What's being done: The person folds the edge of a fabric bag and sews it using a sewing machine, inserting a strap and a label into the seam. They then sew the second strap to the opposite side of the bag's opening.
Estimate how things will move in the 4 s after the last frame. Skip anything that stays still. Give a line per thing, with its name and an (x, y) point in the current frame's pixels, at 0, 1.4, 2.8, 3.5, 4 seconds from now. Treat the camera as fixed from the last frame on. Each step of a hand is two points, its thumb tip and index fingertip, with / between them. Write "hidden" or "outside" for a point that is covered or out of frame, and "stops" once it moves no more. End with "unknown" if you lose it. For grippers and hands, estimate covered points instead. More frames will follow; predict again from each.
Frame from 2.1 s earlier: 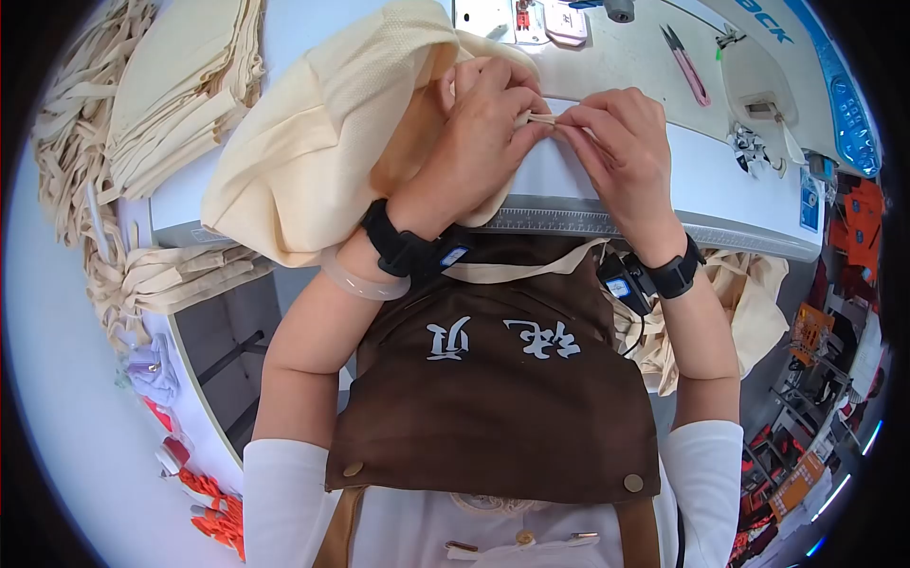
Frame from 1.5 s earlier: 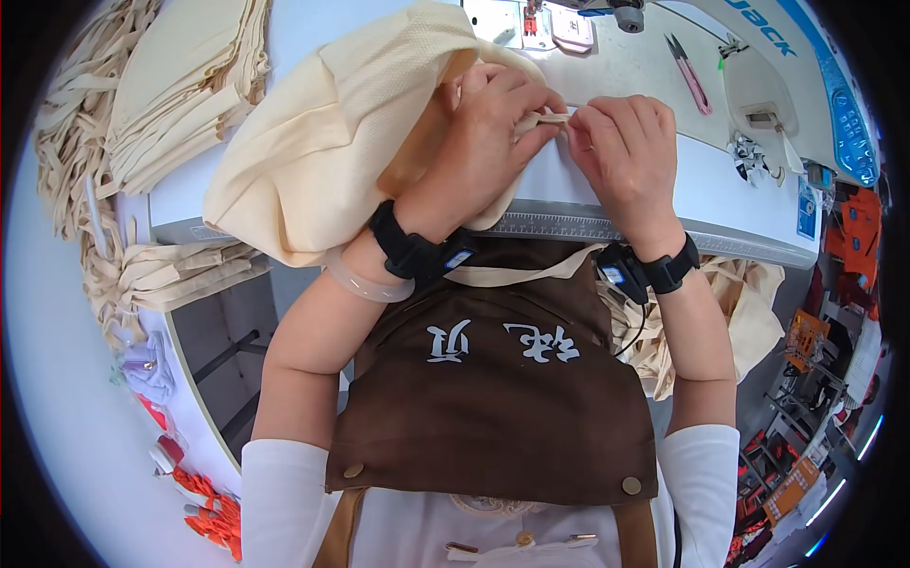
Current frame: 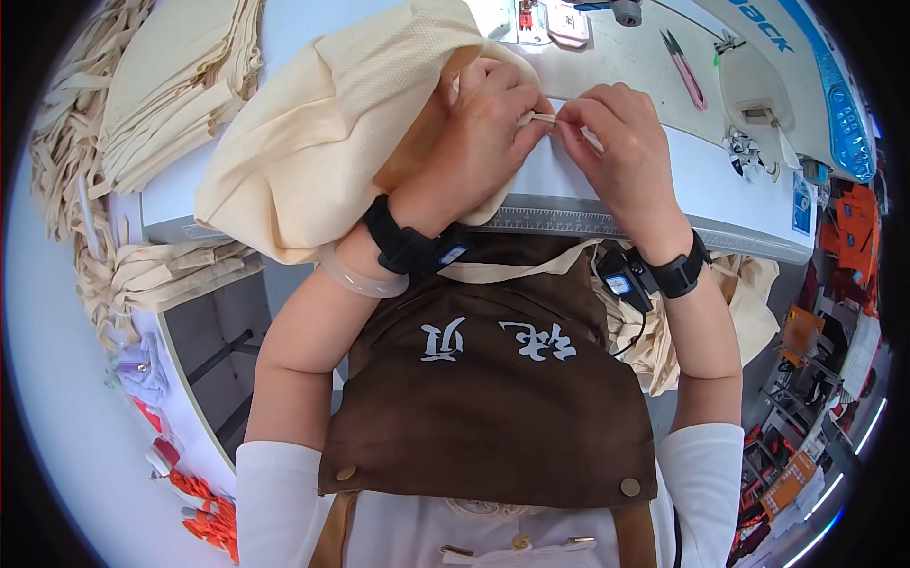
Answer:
cream fabric tote bag: (334, 139) (333, 134) (349, 114) (344, 128) (341, 126)
left hand: (545, 128)/(541, 111) (535, 125)/(542, 111) (490, 155)/(538, 139) (499, 159)/(517, 146) (503, 154)/(517, 135)
right hand: (568, 127)/(575, 122) (562, 138)/(569, 133) (556, 92)/(559, 86) (578, 107)/(589, 107) (577, 109)/(576, 103)

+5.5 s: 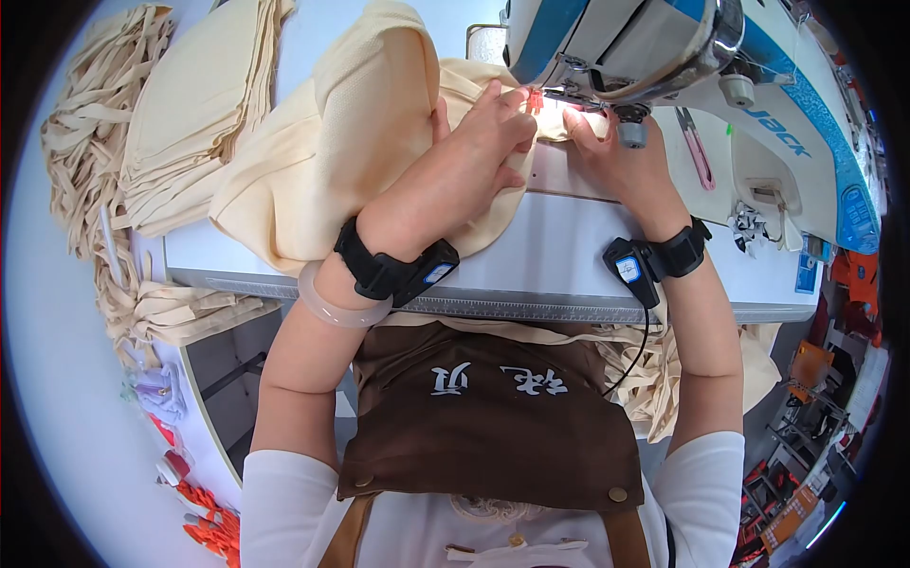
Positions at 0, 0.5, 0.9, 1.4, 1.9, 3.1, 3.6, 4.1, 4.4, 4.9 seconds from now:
left hand: (510, 172)/(517, 147) (511, 175)/(519, 148) (511, 174)/(529, 123) (513, 174)/(527, 140) (510, 162)/(531, 119) (514, 159)/(523, 129) (524, 152)/(525, 119) (531, 153)/(530, 109) (531, 149)/(526, 103) (531, 144)/(528, 86)
right hand: (558, 125)/(597, 124) (561, 124)/(594, 123) (559, 129)/(594, 122) (561, 128)/(591, 127) (559, 126)/(589, 121) (574, 133)/(586, 117) (564, 124)/(584, 123) (565, 123)/(584, 124) (573, 119)/(585, 119) (584, 114)/(586, 104)

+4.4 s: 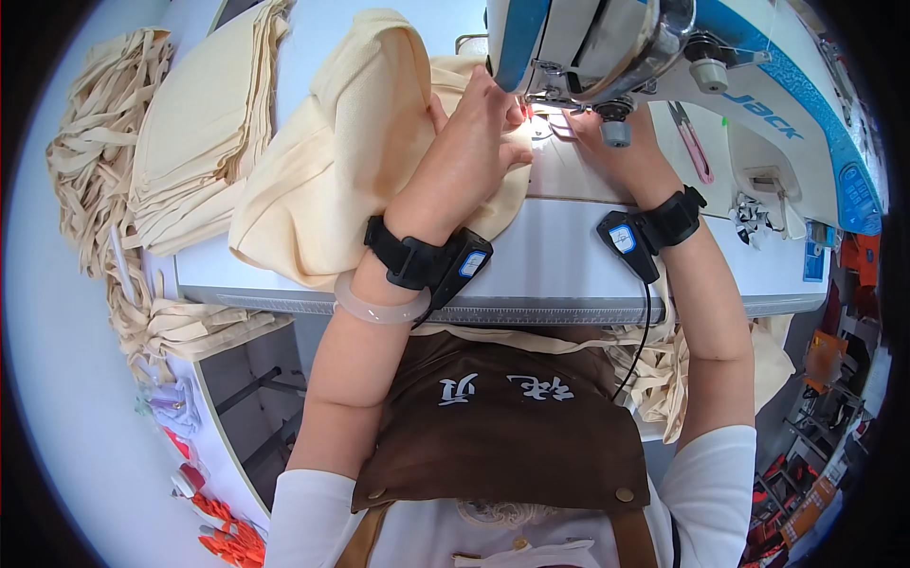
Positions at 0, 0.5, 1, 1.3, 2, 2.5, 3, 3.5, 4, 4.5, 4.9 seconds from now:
cream fabric tote bag: (355, 151) (360, 146) (360, 144) (359, 141) (355, 141) (340, 161) (333, 210) (350, 346) (403, 419) (412, 446) (426, 398)
cream fabric strap: (562, 345) (560, 344) (558, 342) (553, 340) (551, 344) (544, 352) (445, 277) (403, 437) (403, 434) (404, 486) (412, 385)
left hand: (525, 155)/(516, 110) (525, 151)/(517, 93) (525, 147)/(522, 76) (526, 150)/(522, 76) (525, 148)/(510, 104) (509, 205)/(481, 147) (355, 166)/(410, 158) (279, 387)/(345, 327) (275, 388)/(342, 359) (323, 447)/(357, 405) (340, 348)/(403, 326)
right hand: (565, 122)/(578, 122) (576, 116)/(579, 106) (580, 118)/(578, 104) (578, 118)/(578, 107) (560, 123)/(577, 118) (549, 158)/(567, 154) (506, 259)/(509, 230) (480, 324)/(457, 302) (475, 408)/(486, 401) (462, 382)/(442, 379) (488, 383)/(481, 369)

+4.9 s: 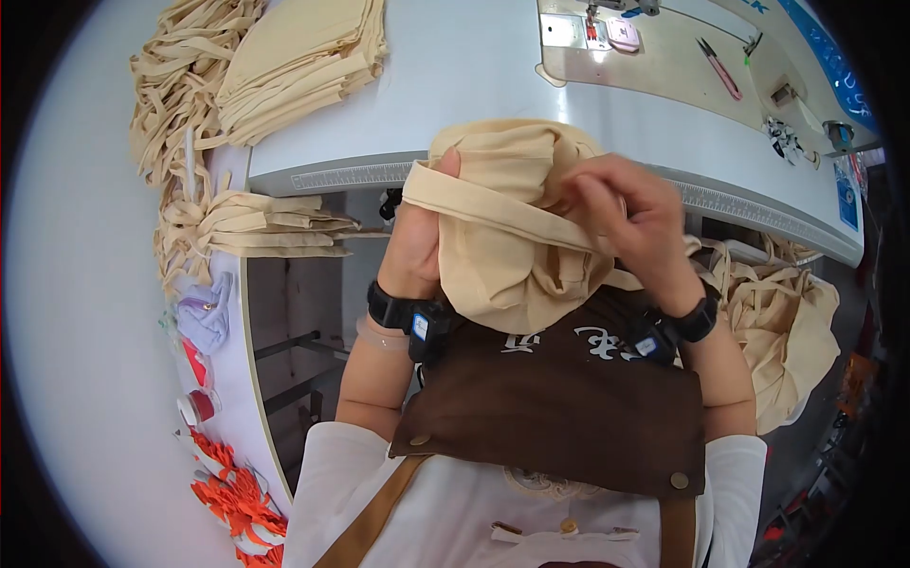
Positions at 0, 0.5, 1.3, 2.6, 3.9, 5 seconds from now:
cream fabric tote bag: (515, 220) (513, 228) (502, 230) (550, 147) (575, 146) (564, 133)
cream fabric strap: (500, 212) (499, 220) (482, 247) hidden hidden hidden
left hand: (439, 151)/(499, 150) (450, 164)/(511, 158) (409, 178)/(446, 163) (547, 55)/(554, 52) (575, 111)/(572, 93) (598, 117)/(604, 102)
right hand: (580, 195)/(574, 181) (557, 169)/(539, 153) (563, 194)/(562, 191) (597, 99)/(607, 97) (710, 149)/(710, 133) (623, 98)/(621, 98)

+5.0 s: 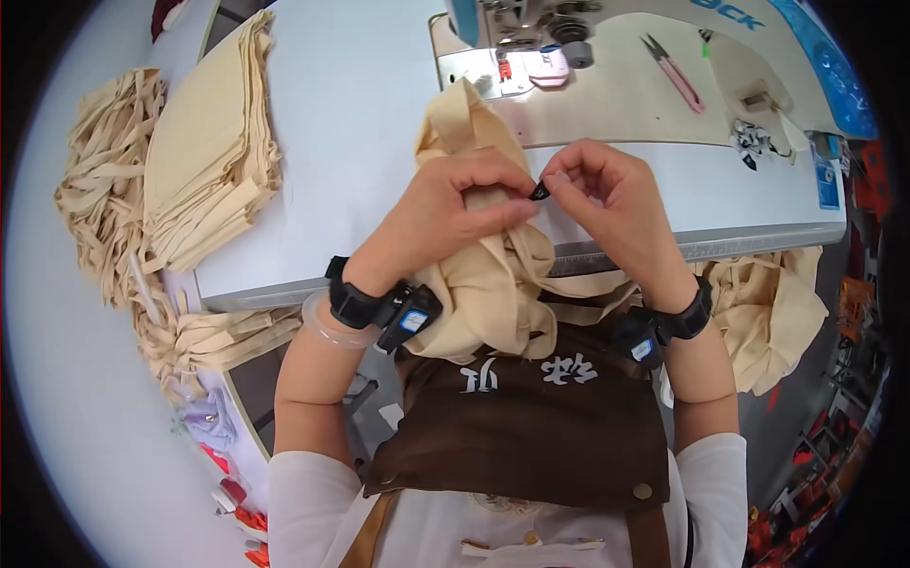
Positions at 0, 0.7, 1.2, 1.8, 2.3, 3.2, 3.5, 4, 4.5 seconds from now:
small black and white label: (540, 190) (521, 175) (527, 187) (522, 192) (527, 184) (518, 141) stops
left hand: (520, 217)/(526, 189) (516, 189)/(515, 187) (515, 199)/(517, 192) (506, 182)/(523, 190) (513, 184)/(510, 187) (500, 198)/(504, 159) (504, 198)/(508, 152) (500, 196)/(500, 151) (500, 192)/(503, 144)
right hand: (550, 181)/(548, 179) (539, 205)/(533, 178) (537, 193)/(535, 173) (552, 217)/(536, 192) (535, 183)/(539, 158) (528, 125)/(532, 112) (524, 125)/(530, 114) (522, 126)/(531, 118) (525, 128)/(531, 125)

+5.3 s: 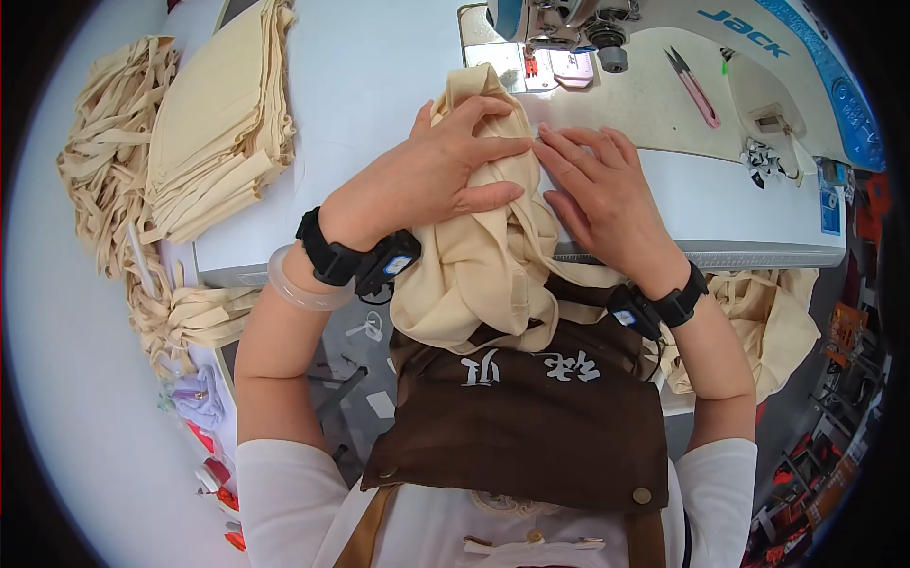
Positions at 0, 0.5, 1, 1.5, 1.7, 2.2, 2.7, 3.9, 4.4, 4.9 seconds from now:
cream fabric tote bag: (481, 234) (476, 232) (471, 219) (457, 175) (457, 176) (459, 172) (458, 172) (461, 171) stops
small black and white label: (537, 142) (537, 140) (532, 121) (531, 79) hidden hidden hidden (536, 83) (537, 82) hidden
left hand: (507, 194)/(526, 147) (506, 192)/(523, 151) (507, 172)/(520, 131) (511, 123)/(524, 88) (512, 123)/(527, 85) (513, 119)/(523, 80) (514, 119)/(525, 83) (519, 123)/(523, 91) (517, 120)/(520, 89) (511, 110)/(527, 77)
right hand: (556, 193)/(545, 145) (556, 194)/(545, 147) (554, 181)/(540, 128) (557, 135)/(539, 82) (557, 133)/(541, 81) (561, 137)/(542, 82) (559, 137)/(542, 82) (555, 142)/(543, 91) (557, 144)/(543, 92) unknown

